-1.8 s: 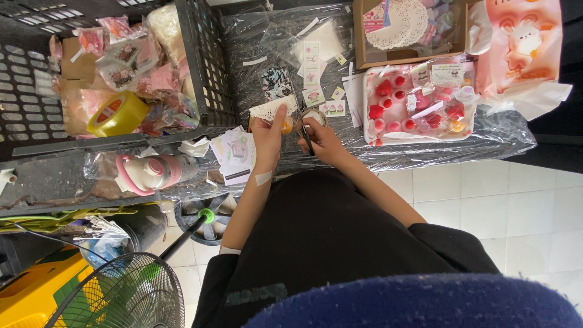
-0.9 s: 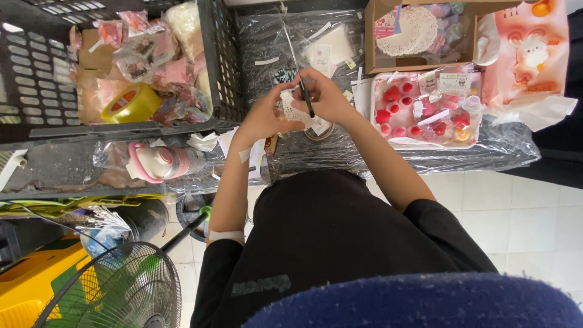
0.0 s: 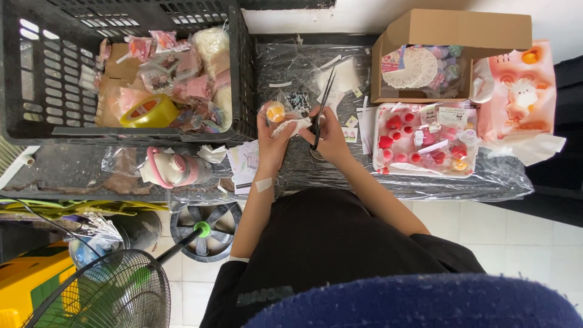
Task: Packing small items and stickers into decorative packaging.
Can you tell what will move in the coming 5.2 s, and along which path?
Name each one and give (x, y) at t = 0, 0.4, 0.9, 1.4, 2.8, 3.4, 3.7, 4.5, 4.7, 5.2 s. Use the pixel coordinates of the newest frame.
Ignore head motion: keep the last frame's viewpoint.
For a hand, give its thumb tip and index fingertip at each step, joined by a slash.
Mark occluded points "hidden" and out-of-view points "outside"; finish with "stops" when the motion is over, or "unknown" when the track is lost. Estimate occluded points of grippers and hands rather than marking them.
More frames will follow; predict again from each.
black-handled scissors: (320, 112) (319, 143) (320, 145) (321, 144) (320, 168) stops
clear bag with orange charm and doily header: (282, 118) (282, 115) (289, 116) (291, 116) (303, 135) (303, 157) (301, 160) (338, 159) (343, 160) (347, 166)
left hand: (293, 124)/(275, 103) (297, 125)/(274, 98) (306, 126)/(283, 99) (309, 128)/(286, 98) (306, 146)/(296, 134) (292, 159)/(296, 157) (290, 162)/(293, 159) (330, 164)/(330, 166) (336, 169)/(334, 168) (328, 157)/(324, 155)
right hand: (302, 132)/(312, 117) (314, 165)/(316, 147) (318, 165)/(316, 151) (320, 164)/(317, 155) (317, 140)/(314, 139) (317, 154)/(319, 144) (318, 158)/(318, 152) (348, 166)/(349, 165) (353, 166)/(353, 163) (357, 169)/(359, 161)

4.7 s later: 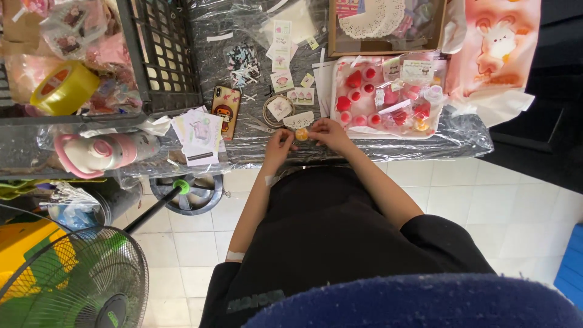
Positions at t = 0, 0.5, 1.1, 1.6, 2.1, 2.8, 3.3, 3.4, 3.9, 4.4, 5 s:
clear bag with orange charm and doily header: (300, 127) (306, 133) (306, 136) (304, 141) stops
small white sticker card with pink print: (279, 108) (279, 108) (282, 113) (301, 129) (302, 127) (301, 125) (301, 125) (300, 126) stops
left hand: (292, 136)/(292, 135) (281, 126)/(277, 122) (275, 114)/(268, 110) (295, 130)/(291, 122) (296, 130)/(289, 118) (298, 133)/(292, 127) (299, 135)/(293, 127) (298, 135)/(293, 127) (298, 136)/(294, 128) (287, 133)/(290, 126) (289, 133)/(288, 126)

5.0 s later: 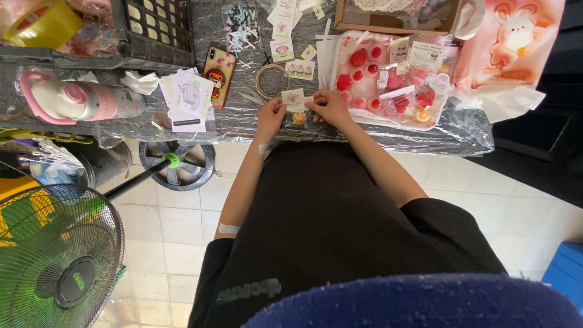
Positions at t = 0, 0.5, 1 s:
small white sticker card with pink print: (293, 100) (287, 88) (292, 85)
left hand: (285, 105)/(285, 98) (280, 97)/(278, 92) (276, 97)/(280, 87)
right hand: (308, 104)/(312, 99) (293, 90)/(298, 85) (299, 81)/(306, 83)

